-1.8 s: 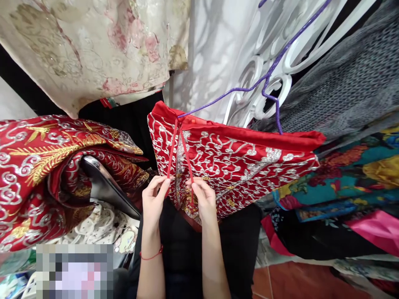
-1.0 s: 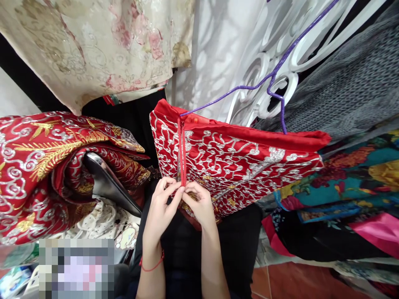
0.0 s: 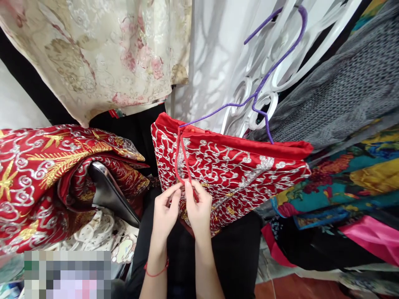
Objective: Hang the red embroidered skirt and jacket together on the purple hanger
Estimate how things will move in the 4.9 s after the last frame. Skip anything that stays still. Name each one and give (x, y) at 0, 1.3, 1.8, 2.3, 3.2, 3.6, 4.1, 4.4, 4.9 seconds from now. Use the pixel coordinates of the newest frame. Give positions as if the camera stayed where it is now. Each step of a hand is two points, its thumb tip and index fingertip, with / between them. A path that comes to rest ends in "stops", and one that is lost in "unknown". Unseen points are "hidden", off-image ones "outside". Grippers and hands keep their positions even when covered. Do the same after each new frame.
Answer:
red embroidered skirt: (224, 176) (225, 173) (226, 172) (225, 173) (225, 177) (226, 176) (211, 179) (213, 181) (215, 175)
left hand: (180, 188)/(185, 184) (160, 180)/(163, 170) (167, 178)/(174, 182) (170, 139)/(166, 167) (177, 142)/(177, 138) (182, 138)/(182, 140) (170, 140)/(172, 138) (162, 143)/(168, 145) (184, 161)/(183, 160)
right hand: (186, 183)/(180, 185) (184, 184)/(179, 184) (185, 176)/(183, 181) (184, 174)/(180, 182) (180, 132)/(177, 138) (192, 139)/(184, 138) (205, 138)/(194, 150) (187, 151)/(186, 152) (193, 151)/(184, 150)

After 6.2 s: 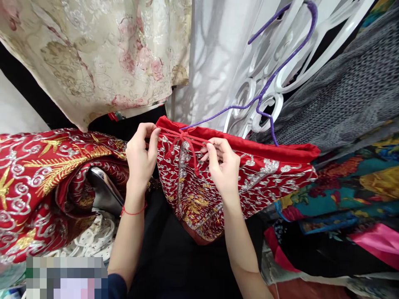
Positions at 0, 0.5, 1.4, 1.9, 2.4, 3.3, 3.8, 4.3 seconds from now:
red embroidered skirt: (215, 184) (217, 183) (217, 178) (215, 178) (213, 177) (215, 177) (215, 173) (227, 184)
left hand: (158, 130)/(157, 133) (158, 130)/(160, 133) (163, 118)/(162, 120) (176, 117)/(173, 127) (176, 118)/(166, 126) (178, 134)/(170, 127) (171, 135)/(164, 127) (126, 225)/(132, 216)
right hand: (208, 146)/(205, 147) (213, 144)/(210, 146) (287, 164)/(285, 158) unknown

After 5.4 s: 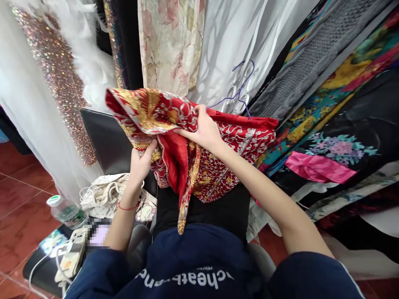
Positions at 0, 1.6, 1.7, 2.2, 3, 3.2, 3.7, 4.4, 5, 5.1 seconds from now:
red and gold embroidered jacket: (167, 135) (178, 133) (178, 133) (183, 145) (188, 147) (188, 149) (188, 143) (188, 136) (186, 140) (181, 140)
left hand: (156, 140)/(156, 139) (170, 112)/(169, 116) (171, 111)/(170, 115) (192, 116)/(182, 118) (223, 90)/(215, 100) (226, 98)/(221, 107) unknown

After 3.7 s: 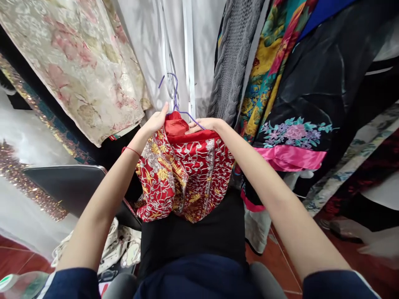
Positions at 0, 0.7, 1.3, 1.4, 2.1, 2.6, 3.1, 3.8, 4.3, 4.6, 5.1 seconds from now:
red embroidered skirt: (199, 173) (198, 169) (198, 171) (198, 171) (197, 170) (196, 172) (188, 172) (180, 184) stops
red and gold embroidered jacket: (155, 167) (155, 160) (144, 169) (137, 172) (138, 177) (147, 179) (139, 168) (135, 163) (180, 148) (183, 151) (178, 151)
right hand: (187, 138)/(183, 136) (194, 146)/(195, 143) (196, 139)/(198, 137) unknown

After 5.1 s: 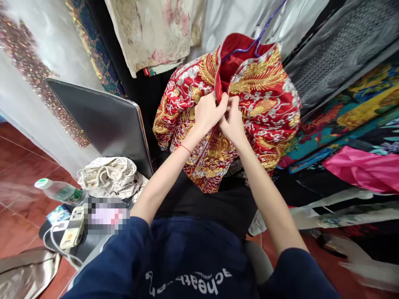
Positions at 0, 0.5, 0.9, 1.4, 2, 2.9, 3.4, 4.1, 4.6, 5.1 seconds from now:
red and gold embroidered jacket: (228, 112) (226, 126) (224, 119) (220, 127) (219, 126) (219, 125) (217, 117) (220, 118) stops
left hand: (227, 94)/(221, 105) (201, 78)/(199, 67) (205, 28)/(198, 42) (202, 71)/(191, 79) (212, 60)/(205, 81) (197, 117)/(190, 102) (186, 155)/(186, 157) (201, 172)/(199, 170) (203, 174)/(202, 174) (205, 176)/(204, 175)
right hand: (215, 113)/(216, 106) (276, 93)/(289, 80) (315, 64)/(305, 76) (275, 99)/(283, 105) (262, 81)/(263, 86) (236, 147)/(237, 140) (218, 171)/(217, 175) (207, 174)/(210, 173) (204, 175)/(206, 175) (203, 179)/(206, 175)

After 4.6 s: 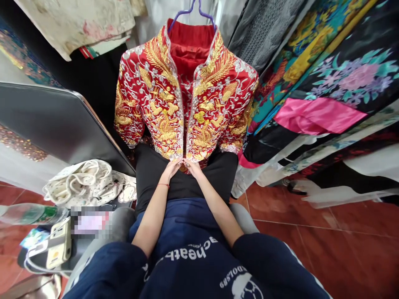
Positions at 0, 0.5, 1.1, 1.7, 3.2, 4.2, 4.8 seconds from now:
left hand: (183, 159)/(182, 159) (184, 160)/(183, 160) (186, 162)/(184, 162) (185, 160)/(184, 162) (171, 160)/(167, 165) (185, 161)/(182, 162) (183, 157)/(179, 154)
right hand: (183, 160)/(186, 159) (183, 163)/(186, 159) (186, 161)/(189, 157) (184, 162)/(187, 159) (176, 162)/(180, 155) (185, 156)/(188, 148) (185, 158)/(187, 161)

